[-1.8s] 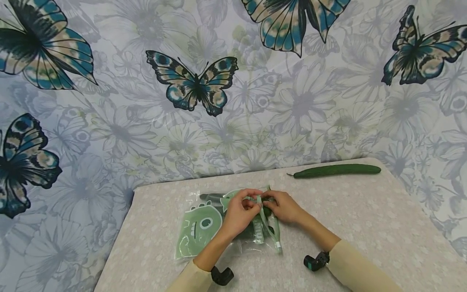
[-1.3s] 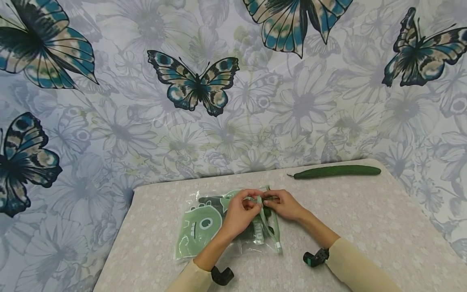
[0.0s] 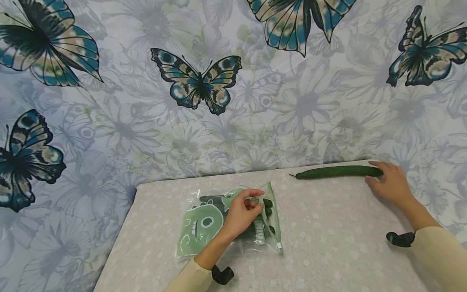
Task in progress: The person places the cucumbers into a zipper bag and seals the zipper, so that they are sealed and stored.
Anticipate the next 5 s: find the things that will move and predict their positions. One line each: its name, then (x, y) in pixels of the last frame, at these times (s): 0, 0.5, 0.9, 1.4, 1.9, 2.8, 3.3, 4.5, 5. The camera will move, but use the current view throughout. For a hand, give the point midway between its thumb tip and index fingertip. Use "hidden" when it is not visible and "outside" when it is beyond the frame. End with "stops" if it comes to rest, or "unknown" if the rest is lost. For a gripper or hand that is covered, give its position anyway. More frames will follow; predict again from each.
long green cucumber: (339, 171) (341, 174) (344, 179) (342, 187) (332, 200) (277, 194) (258, 192) (230, 198) (229, 200)
right hand: (361, 170) (367, 178) (372, 189) (372, 198) (367, 207) (311, 200) (285, 197) (258, 196) (272, 198)

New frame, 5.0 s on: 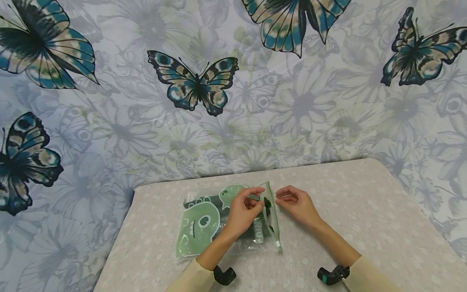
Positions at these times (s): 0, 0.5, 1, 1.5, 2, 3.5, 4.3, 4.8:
left hand: (258, 197) (267, 202) (265, 224) (255, 254) (262, 253) (265, 244) (263, 241) (262, 240)
right hand: (270, 197) (285, 201) (282, 221) (277, 249) (273, 248) (272, 224) (267, 207) (267, 208)

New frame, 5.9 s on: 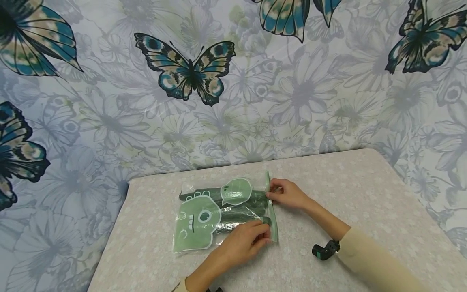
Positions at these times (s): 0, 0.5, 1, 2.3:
left hand: (263, 241) (264, 242) (267, 239) (253, 233)

